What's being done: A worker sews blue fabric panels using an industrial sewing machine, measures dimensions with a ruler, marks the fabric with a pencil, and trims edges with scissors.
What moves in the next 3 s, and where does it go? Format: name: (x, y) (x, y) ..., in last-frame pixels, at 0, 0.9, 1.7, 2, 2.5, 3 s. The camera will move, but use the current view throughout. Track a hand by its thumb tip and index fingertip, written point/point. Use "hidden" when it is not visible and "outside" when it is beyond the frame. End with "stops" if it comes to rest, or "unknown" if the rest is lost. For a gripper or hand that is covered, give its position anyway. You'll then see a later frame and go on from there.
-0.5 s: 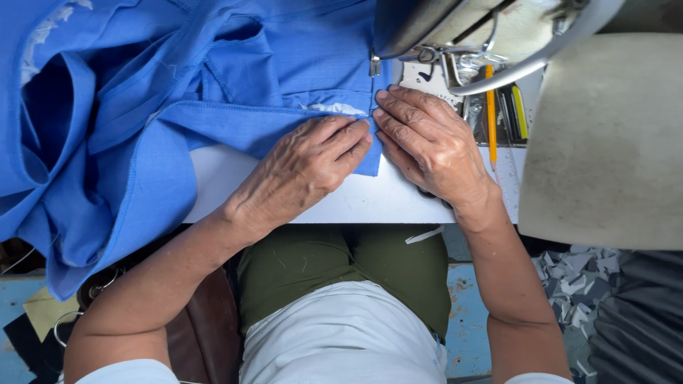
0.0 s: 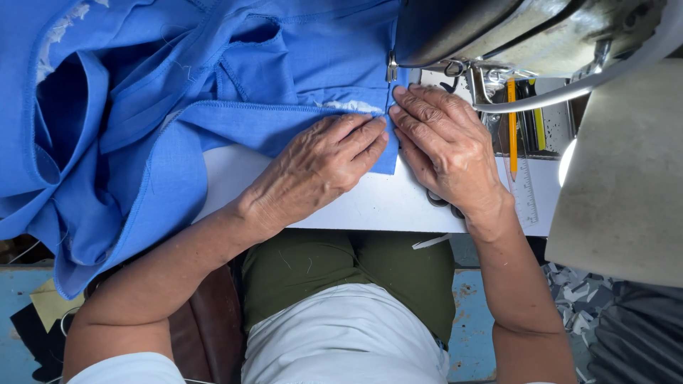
blue fabric garment: (197, 98) (204, 79) (208, 89) (212, 90) (207, 79) (195, 69)
left hand: (364, 138)/(382, 133) (376, 119)/(387, 112) (375, 137)/(384, 130) (339, 128)/(342, 145) (369, 123)/(369, 118) (371, 91)/(371, 86)
right hand: (395, 125)/(391, 110) (415, 106)/(405, 81) (426, 118)/(400, 106) (416, 122)/(395, 105) (406, 127)/(397, 103) (406, 130)/(398, 103)

